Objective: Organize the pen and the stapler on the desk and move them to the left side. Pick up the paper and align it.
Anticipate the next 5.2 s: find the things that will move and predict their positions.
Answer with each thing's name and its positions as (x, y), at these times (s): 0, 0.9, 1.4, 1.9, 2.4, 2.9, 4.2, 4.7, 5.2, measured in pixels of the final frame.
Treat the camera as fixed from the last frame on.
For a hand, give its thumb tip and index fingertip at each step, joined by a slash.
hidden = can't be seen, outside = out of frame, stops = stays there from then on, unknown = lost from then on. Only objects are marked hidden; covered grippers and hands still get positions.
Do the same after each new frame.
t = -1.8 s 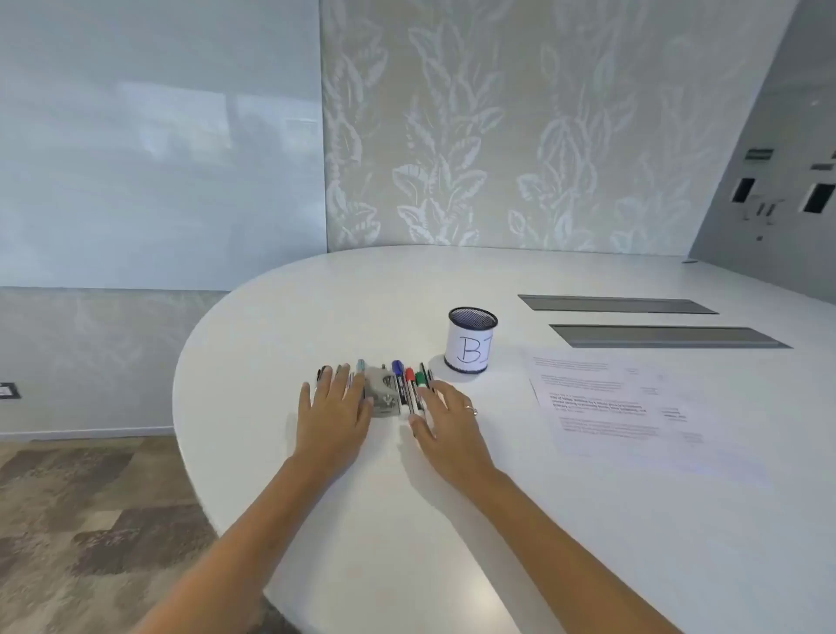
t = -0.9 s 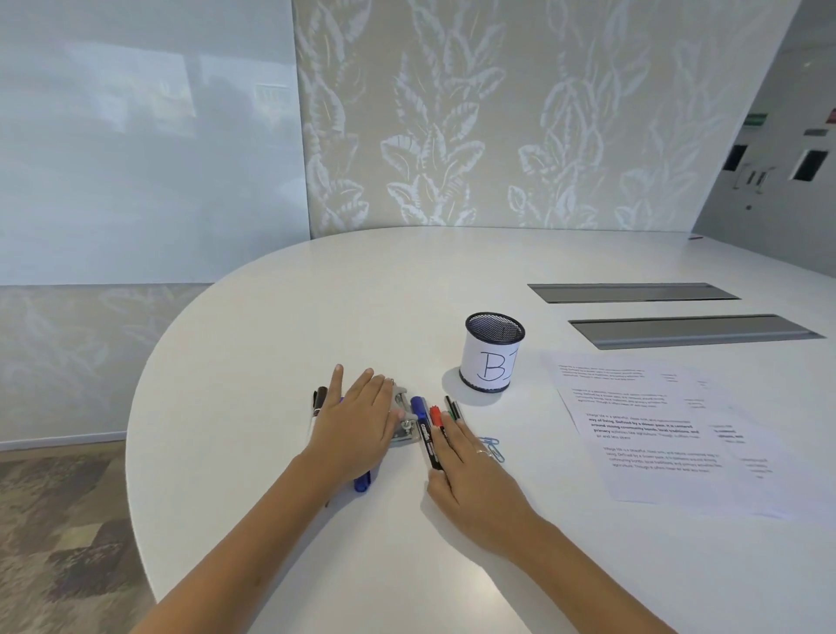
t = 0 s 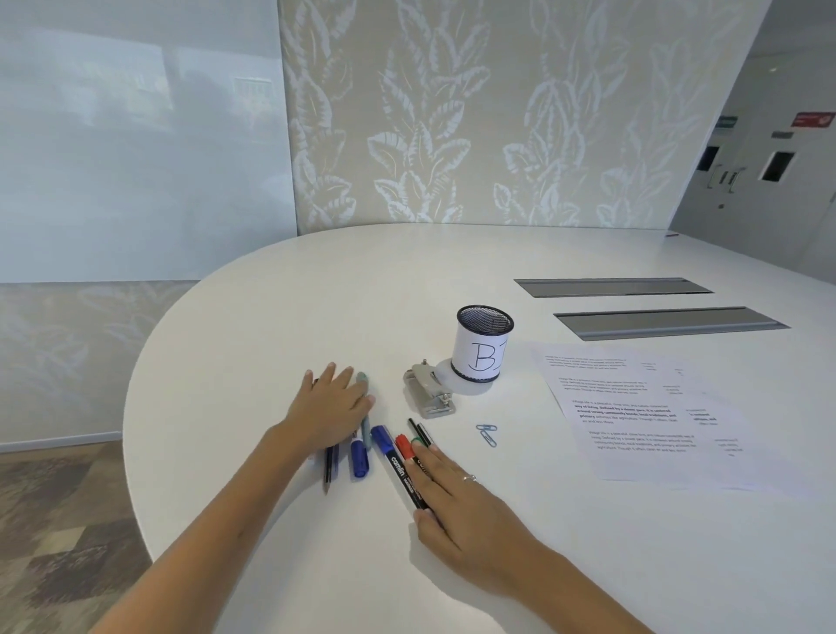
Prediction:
bunch of pens and markers: (384, 451) (342, 422) (333, 418) (346, 426) (344, 427) (346, 428) (336, 423) stops
grey metal hole punch: (428, 391) (428, 391) (428, 391) (428, 391) (428, 391) (428, 391) (524, 425) (520, 418) (520, 418)
blue paper clips: (487, 434) (487, 434) (487, 434) (480, 428) (436, 433) (394, 438) stops
left hand: (363, 394)/(361, 373) (345, 365)/(355, 368) (334, 362)/(353, 361) (326, 357)/(347, 363) (330, 352)/(350, 366) (331, 353)/(351, 364) (523, 418)/(532, 378) (627, 425)/(592, 390) (652, 430)/(607, 398)
right hand: (417, 502)/(402, 447) (312, 475)/(324, 409) (326, 420)/(341, 385) (469, 447)/(482, 418) (378, 463)/(395, 425) (375, 474)/(403, 427) (519, 435)/(512, 394) (704, 420)/(710, 405) (705, 411)/(704, 417)

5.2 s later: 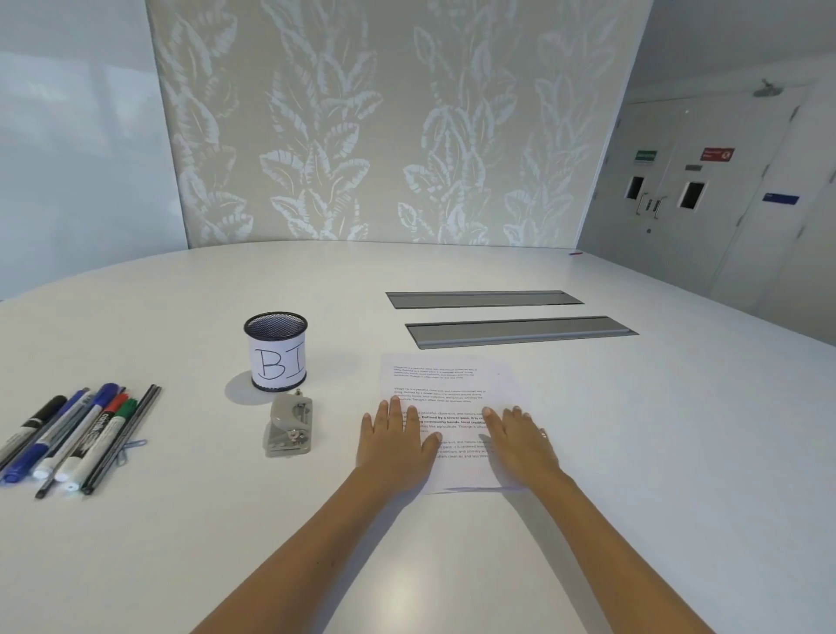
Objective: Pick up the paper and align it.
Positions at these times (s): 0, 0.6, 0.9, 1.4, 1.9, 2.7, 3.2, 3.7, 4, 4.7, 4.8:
stack of printed paper sheets: (455, 421) (458, 421) (455, 421) (453, 420) (471, 419) (476, 296) (482, 318) (473, 312) (472, 297) (475, 319) (474, 322)
left hand: (434, 433)/(407, 403) (432, 429)/(407, 401) (434, 431)/(407, 400) (433, 432)/(407, 400) (426, 423)/(400, 392) (408, 317)/(417, 309) (412, 325)/(421, 321) (396, 268)/(361, 218) (406, 248)/(409, 215) (382, 309)/(393, 305) (383, 317)/(392, 310)
right hand: (489, 412)/(504, 419) (492, 421)/(534, 410) (493, 424)/(524, 418) (491, 423)/(523, 419) (518, 423)/(521, 414) (532, 336)/(529, 322) (526, 352)/(522, 341) (528, 340)/(527, 336) (540, 299)/(542, 301) (568, 318)/(556, 309) (563, 322)/(558, 311)

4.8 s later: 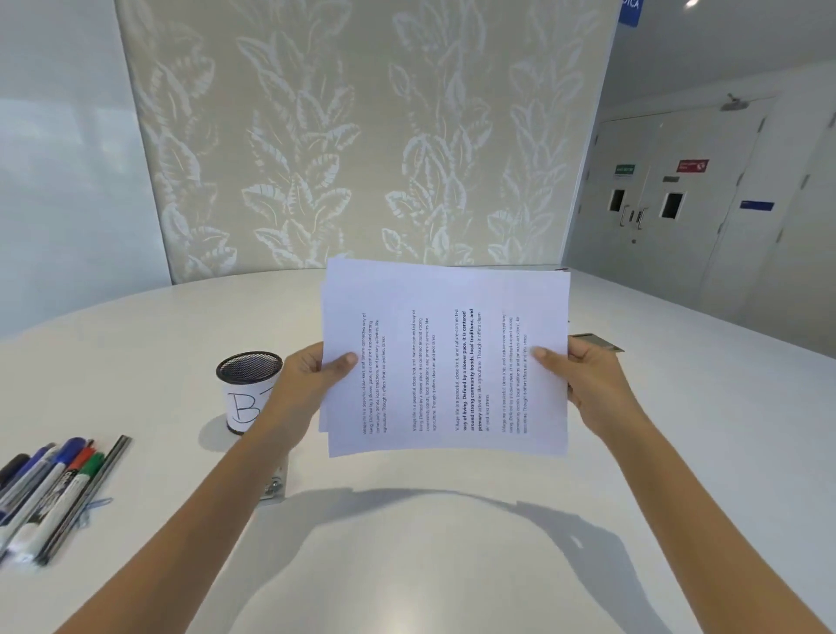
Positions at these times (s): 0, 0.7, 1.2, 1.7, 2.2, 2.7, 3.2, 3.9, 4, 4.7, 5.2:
stack of printed paper sheets: (445, 358) (448, 391) (448, 372) (443, 335) (451, 330) (446, 360) (444, 353) (445, 334) (446, 330) (449, 390) (452, 391)
left hand: (354, 357)/(363, 349) (369, 394)/(377, 382) (358, 349)/(305, 303) (396, 332)/(394, 337) (396, 351)/(403, 351) (396, 377)/(405, 369) (384, 357)/(345, 316) (380, 294)/(391, 294) (365, 295)/(378, 292) (379, 369)/(382, 356) (378, 397)/(384, 384)
right hand: (535, 354)/(530, 342) (526, 400)/(524, 388) (521, 392)/(523, 380) (527, 307)/(530, 282) (501, 348)/(493, 329) (483, 378)/(479, 363) (484, 390)/(479, 379) (531, 309)/(533, 303) (551, 298)/(559, 278) (515, 386)/(519, 374) (506, 414)/(509, 401)

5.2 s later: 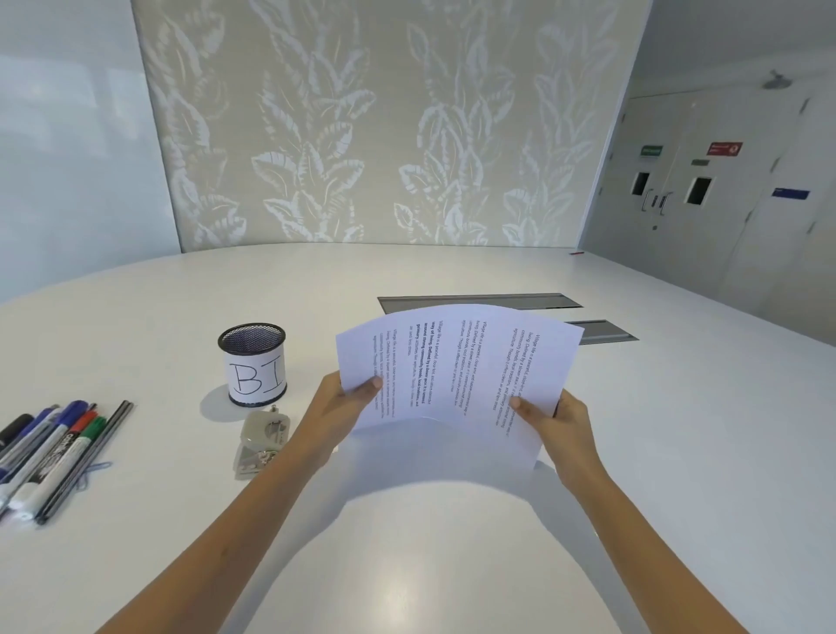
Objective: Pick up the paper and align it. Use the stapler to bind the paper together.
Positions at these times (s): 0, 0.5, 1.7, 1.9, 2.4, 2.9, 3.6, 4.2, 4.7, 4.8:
grey metal hole punch: (261, 442) (261, 442) (262, 474) (265, 467) (258, 467) (246, 465) (242, 449) (237, 454) (246, 459) (251, 457)
stack of printed paper sheets: (457, 373) (455, 319) (398, 439) (397, 446) (413, 443) (386, 448) (375, 436) (365, 434) (379, 434) (382, 437)
left hand: (381, 375)/(387, 362) (379, 352)/(379, 338) (256, 434)/(246, 439) (265, 433)/(258, 437) (279, 422)/(269, 431) (275, 423)/(285, 421) (267, 419)/(279, 416) (270, 423)/(287, 417) (286, 422)/(301, 429) (290, 421)/(304, 429)
right hand: (513, 399)/(517, 386) (550, 353)/(573, 347) (456, 435)/(451, 432) (451, 436)/(447, 434) (464, 434)/(461, 431) (444, 433)/(441, 427) (435, 418)/(430, 417) (426, 417)/(421, 412) (438, 423)/(432, 415) (441, 423)/(435, 416)

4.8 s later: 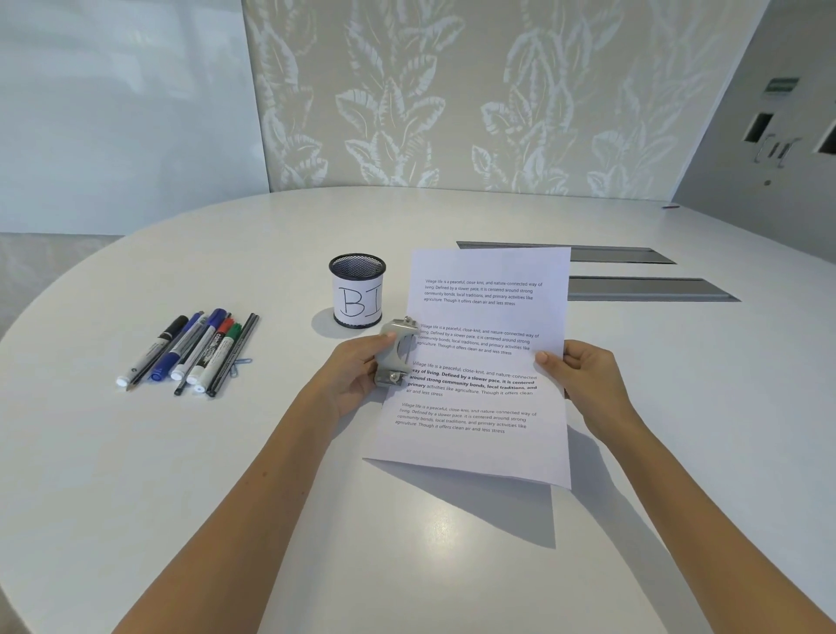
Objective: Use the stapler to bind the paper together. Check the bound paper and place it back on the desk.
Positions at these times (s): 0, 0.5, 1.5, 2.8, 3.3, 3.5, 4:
grey metal hole punch: (395, 352) (408, 342) (389, 351) (337, 363) (345, 359) (347, 357) hidden
stack of printed paper sheets: (479, 361) (493, 350) (471, 355) (518, 377) (515, 385) (516, 385) (537, 338)
left hand: (398, 338)/(409, 348) (411, 327)/(409, 328) (395, 334)/(393, 332) (346, 332)/(344, 354) (347, 346)/(338, 356) (347, 340)/(330, 333) (463, 309)/(474, 297)
right hand: (538, 354)/(533, 346) (553, 348)/(548, 340) (533, 353)/(526, 346) (569, 374)/(564, 367) (566, 379)/(563, 372) (568, 378)/(564, 371) (601, 321)/(596, 321)

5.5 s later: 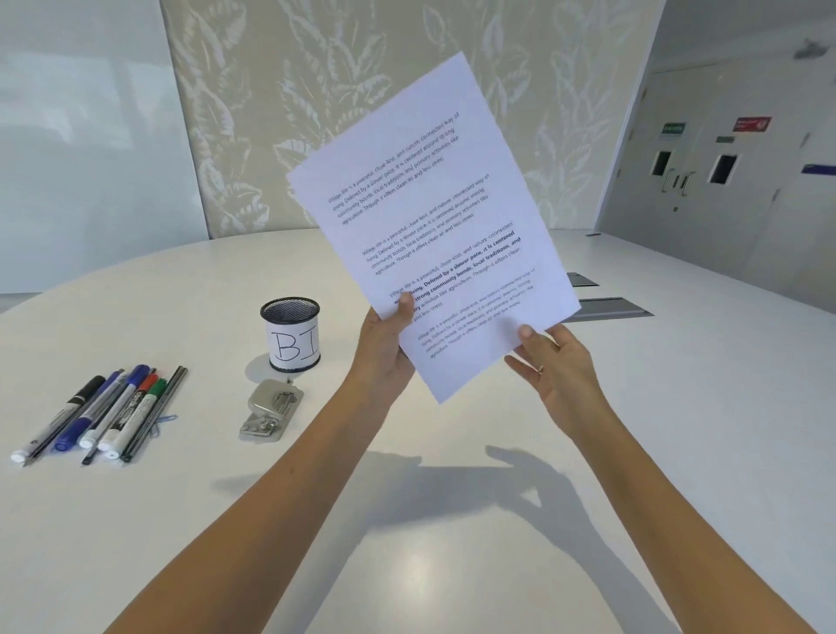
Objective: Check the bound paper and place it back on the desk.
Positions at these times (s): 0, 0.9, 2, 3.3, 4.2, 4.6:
stack of printed paper sheets: (431, 229) (483, 305) (472, 337) (558, 260) (524, 385) (516, 385)
left hand: (417, 296)/(427, 276) (393, 302)/(401, 289) (401, 334)/(406, 320) (495, 329)/(502, 323) (496, 413)/(472, 400) (493, 412)/(468, 404)
right hand: (519, 331)/(521, 314) (581, 323)/(583, 302) (560, 351)/(595, 331) (604, 270)/(601, 273) (551, 374)/(555, 358) (546, 375)/(561, 378)

